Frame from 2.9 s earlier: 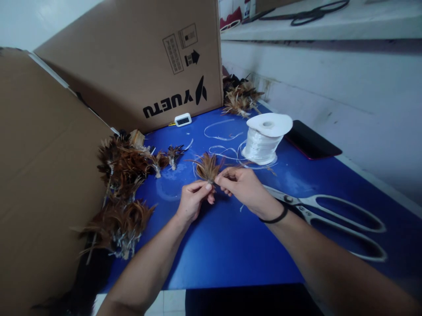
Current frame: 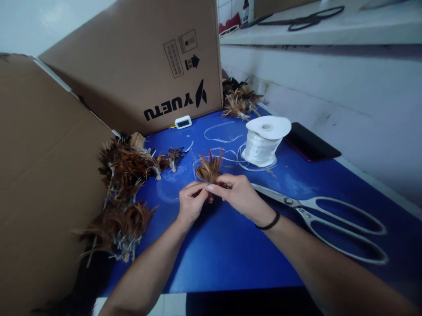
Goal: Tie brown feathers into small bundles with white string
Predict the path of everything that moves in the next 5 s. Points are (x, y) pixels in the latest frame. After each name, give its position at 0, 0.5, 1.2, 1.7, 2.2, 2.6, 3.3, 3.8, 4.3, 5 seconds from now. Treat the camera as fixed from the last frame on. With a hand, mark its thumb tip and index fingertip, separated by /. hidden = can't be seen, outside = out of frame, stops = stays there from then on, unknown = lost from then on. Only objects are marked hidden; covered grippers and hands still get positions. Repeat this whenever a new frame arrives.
left hand: (210, 187)/(214, 190) (213, 189)/(216, 194) (210, 189)/(214, 193) (207, 187)/(211, 194) (209, 186)/(211, 189) (209, 187)/(212, 184) (211, 190)/(212, 188) (210, 190)/(209, 188) (210, 187)/(213, 195) (203, 193)/(205, 199)
right hand: (210, 187)/(213, 193) (210, 183)/(215, 192) (208, 184)/(212, 194) (208, 185)/(211, 193) (208, 186)/(208, 185) (209, 184)/(208, 187) (210, 180)/(217, 190) (209, 181)/(216, 191) (211, 182)/(213, 188) (206, 198)/(204, 184)

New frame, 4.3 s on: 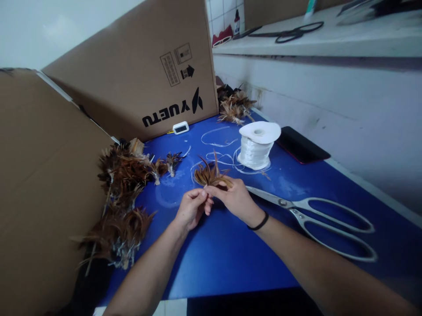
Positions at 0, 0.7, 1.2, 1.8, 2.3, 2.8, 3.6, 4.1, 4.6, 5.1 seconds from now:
small brown feather bundle: hidden (215, 196) (181, 170) (176, 169) (189, 170) (203, 177) (205, 182) (215, 192) (210, 188) (205, 185)
short piece of white string: hidden hidden (242, 213) (242, 213) (222, 198) (212, 210) (207, 201) (195, 197) (191, 195) (187, 193)
left hand: (207, 191)/(210, 199) (200, 197)/(202, 202) (185, 189)/(186, 194) (178, 185)/(179, 187) (187, 187)/(190, 189) (194, 191)/(198, 195) (196, 195)/(200, 197) (197, 202)/(202, 204) (200, 204)/(206, 203) (189, 194)/(193, 195)
right hand: (207, 186)/(210, 192) (202, 201)/(200, 188) (214, 177)/(211, 180) (231, 177)/(229, 177) (218, 178)/(220, 180) (210, 192)/(210, 196) (208, 195)/(208, 201) (195, 188)/(199, 192) (200, 196)/(202, 202) (197, 195)/(195, 194)

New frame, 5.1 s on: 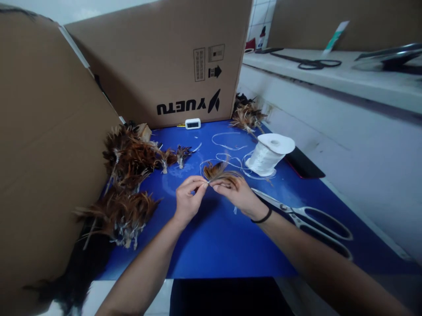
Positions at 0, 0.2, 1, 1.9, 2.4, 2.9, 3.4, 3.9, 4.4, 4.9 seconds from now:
small brown feather bundle: (223, 179) (220, 174) (223, 172) (221, 175) (219, 181) (218, 186) (216, 192) (215, 197) (216, 199) (218, 200)
short piece of white string: (210, 183) (209, 183) (234, 206) (236, 206) (237, 212) (242, 212) (245, 210) (219, 193) stops
left hand: (206, 186)/(209, 186) (205, 187)/(210, 187) (210, 186)/(211, 183) (212, 187)/(211, 189) (212, 192)/(216, 190) (214, 193)/(217, 193) (216, 192)/(214, 193) (218, 193)/(212, 192) (220, 196)/(215, 194) (222, 198)/(217, 196)
right hand: (214, 187)/(211, 186) (211, 187)/(207, 186) (216, 182)/(218, 189) (215, 186)/(218, 193) (214, 187)/(217, 194) (217, 194)/(222, 196) (218, 193)/(220, 196) (222, 190)/(219, 194) (225, 187)/(220, 191) (225, 187)/(222, 192)

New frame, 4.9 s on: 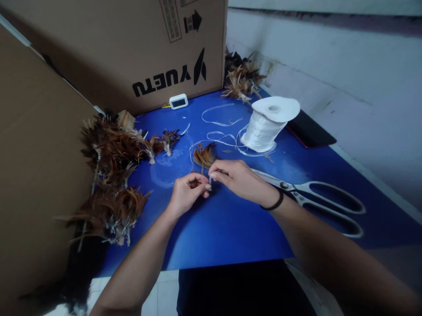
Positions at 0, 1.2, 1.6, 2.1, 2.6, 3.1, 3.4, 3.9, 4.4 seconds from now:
small brown feather bundle: (208, 188) (209, 189) (206, 189) (217, 183) (207, 188) hidden hidden hidden hidden
short piece of white string: (210, 181) (181, 176) (179, 180) (184, 183) (179, 181) (180, 187) (195, 198) (202, 188) (203, 202)
left hand: (212, 185)/(207, 183) (213, 187)/(208, 186) (208, 186)/(202, 184) (212, 192)/(205, 189) (209, 186)/(202, 185) (205, 184)/(204, 185) (207, 185)/(206, 186) (205, 187)/(205, 188) (203, 188)/(205, 187)
right hand: (214, 173)/(211, 178) (215, 163)/(208, 153) (213, 181)/(205, 183) (214, 187)/(211, 191) (212, 185)/(211, 185) (201, 185)/(203, 183) (206, 176)/(208, 180) (206, 181)/(205, 186) (204, 185)/(204, 184)

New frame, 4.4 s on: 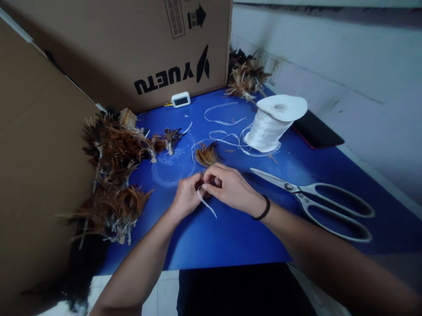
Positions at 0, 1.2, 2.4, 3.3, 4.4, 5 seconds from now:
small brown feather bundle: hidden hidden (205, 176) (191, 170) (201, 175) (199, 174)
short piece of white string: (204, 202) (209, 182) (215, 176) (211, 176) (208, 173) (215, 172)
left hand: (205, 188)/(207, 187) (210, 185)/(207, 183) (209, 181)/(201, 171) (203, 174)/(203, 175) (199, 172)/(199, 174) (196, 170)/(196, 172)
right hand: (206, 185)/(206, 184) (211, 193)/(221, 190) (211, 179)/(218, 186) (208, 178)/(209, 187) (205, 176)/(206, 182) (204, 178)/(204, 177)

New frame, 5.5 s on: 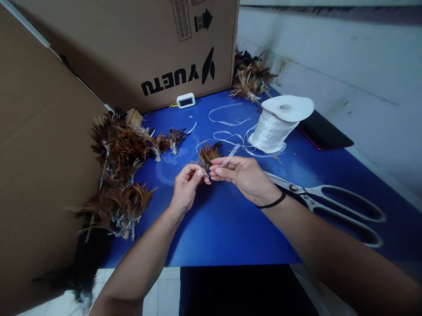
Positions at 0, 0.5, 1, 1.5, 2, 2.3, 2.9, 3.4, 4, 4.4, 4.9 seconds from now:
small brown feather bundle: (205, 176) (207, 180) (211, 185) (217, 190) (212, 182) (213, 186) (211, 182) (211, 182) (211, 182) (208, 180) (209, 179)
short piece of white string: (226, 161) (228, 161) (224, 164) (217, 170) (199, 177) (202, 178) (199, 176) (197, 175) (204, 177) (199, 173) (191, 162)
left hand: (203, 171)/(202, 172) (209, 177)/(206, 175) (213, 181)/(210, 178) (220, 187)/(216, 187) (213, 182)/(209, 180) (213, 184)/(209, 181) (211, 180)/(207, 179) (214, 183)/(208, 183) (210, 180)/(203, 178) (208, 178)/(198, 174) (208, 179)/(197, 175)
right hand: (214, 171)/(213, 162) (216, 169)/(217, 162) (218, 170)/(213, 164) (215, 174)/(208, 177) (214, 177)/(215, 181) (214, 181)/(216, 186) (214, 178)/(214, 183) (215, 184)/(214, 192) (215, 180)/(211, 181) (211, 186)/(209, 182) (214, 180)/(213, 184)

